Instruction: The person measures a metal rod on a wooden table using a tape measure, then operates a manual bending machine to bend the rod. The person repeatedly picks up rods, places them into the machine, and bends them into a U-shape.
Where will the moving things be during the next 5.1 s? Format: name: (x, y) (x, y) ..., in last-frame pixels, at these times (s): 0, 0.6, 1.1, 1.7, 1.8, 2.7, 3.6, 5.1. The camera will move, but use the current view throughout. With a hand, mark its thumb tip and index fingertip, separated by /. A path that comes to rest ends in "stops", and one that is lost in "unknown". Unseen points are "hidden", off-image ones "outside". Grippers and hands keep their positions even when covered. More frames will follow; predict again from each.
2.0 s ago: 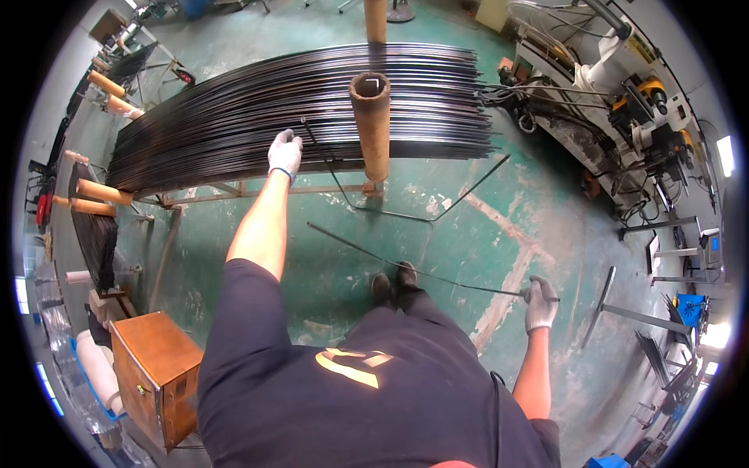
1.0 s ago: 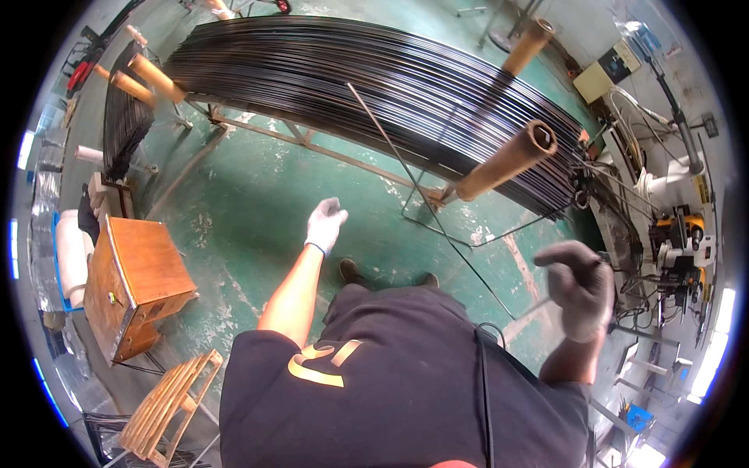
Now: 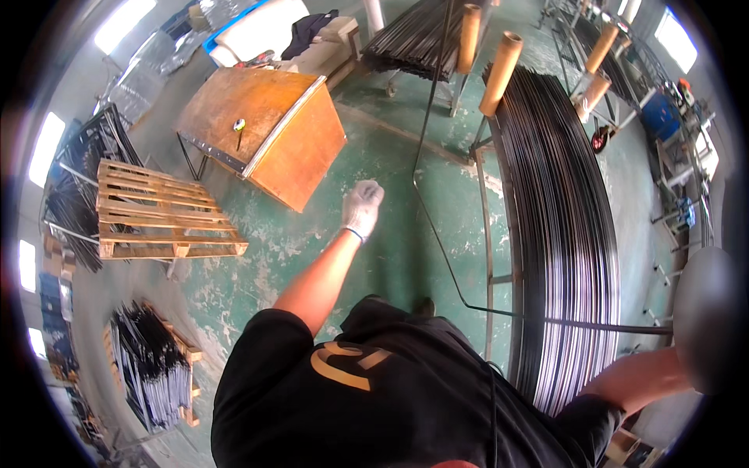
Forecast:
U-shaped black metal rod: (440, 243) (390, 112) (364, 60) (341, 48) (328, 48) (301, 131) (297, 129) (295, 135)
left hand: (380, 189)/(377, 187) (377, 87)/(368, 81) (334, 63)/(328, 63) (298, 34)/(295, 38) (290, 38)/(291, 41) (206, 138)/(207, 140) (254, 152)/(250, 151) (284, 148)/(282, 148)

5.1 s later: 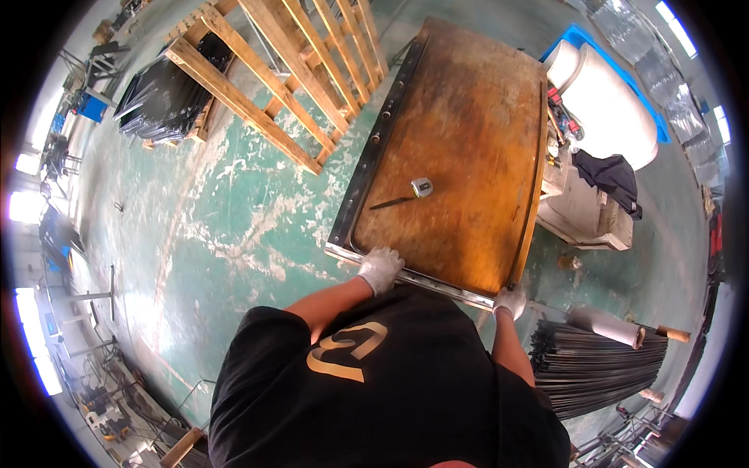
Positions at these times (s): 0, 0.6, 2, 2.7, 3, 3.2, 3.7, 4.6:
left hand: (392, 275)/(395, 267) (395, 275)/(399, 267) (398, 271)/(400, 267) (396, 271)/(400, 267) (397, 270)/(399, 267) (396, 269)/(398, 266) (396, 270)/(398, 266) (379, 268)/(381, 264)
right hand: (508, 290)/(511, 285) (508, 291)/(512, 286) (507, 291)/(512, 285) (507, 291)/(512, 285) (508, 291)/(513, 286) (506, 291)/(511, 285) (507, 290)/(512, 284) (492, 291)/(507, 286)

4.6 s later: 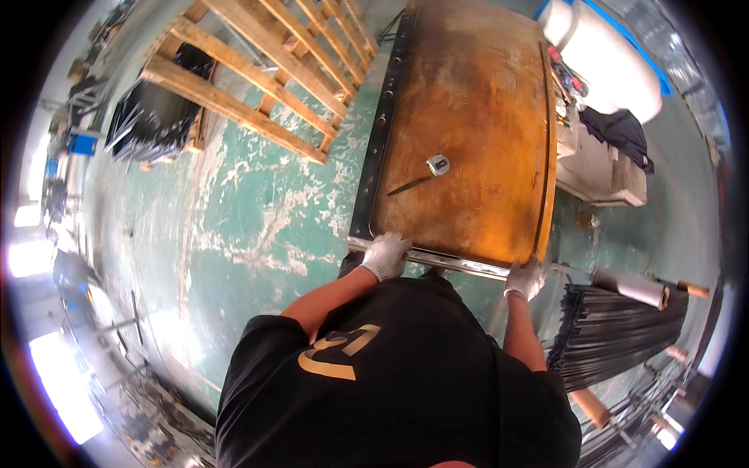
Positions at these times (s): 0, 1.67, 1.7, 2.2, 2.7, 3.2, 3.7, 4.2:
U-shaped black metal rod: (445, 253) (448, 23) stops
silver and green tape measure: (438, 165) (308, 101) (309, 100) (309, 66) (300, 14) outside (325, 2) (322, 5)
left hand: (404, 254)/(406, 250) (299, 87)/(325, 93) (301, 87)/(323, 90) (302, 61)/(312, 64) (298, 41)/(297, 46) (320, 4)/(317, 8) (323, 9)/(321, 13) (321, 12)/(317, 15)
right hand: (519, 263)/(533, 256) (296, 103)/(306, 83) (296, 100)/(307, 81) (301, 60)/(315, 61) (547, 25)/(548, 26) (553, 105)/(566, 113) (531, 136)/(554, 152) (531, 129)/(556, 150)

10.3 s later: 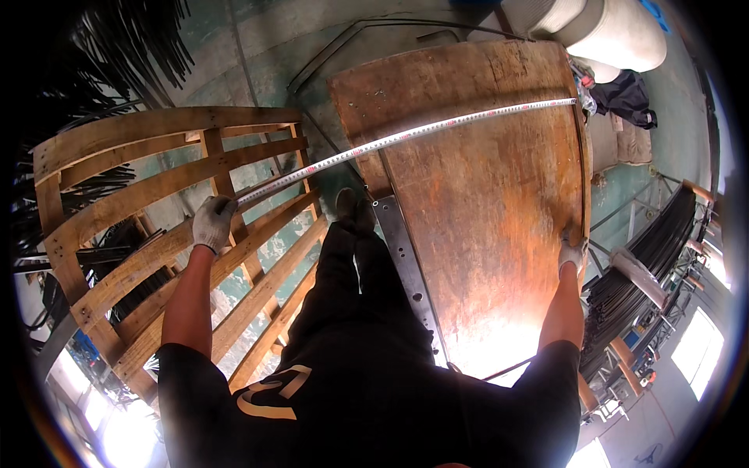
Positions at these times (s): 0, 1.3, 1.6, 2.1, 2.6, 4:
U-shaped black metal rod: (513, 367) (513, 367) (513, 367) (513, 367) (513, 367) (502, 350)
silver and green tape measure: (225, 208) (332, 338) (382, 371) (459, 349) (470, 359) (470, 359)
left hand: (234, 202)/(230, 204) (340, 325)/(340, 323) (390, 361)/(388, 361) (467, 348)/(460, 339) (476, 380)/(478, 374) (485, 368)/(484, 364)

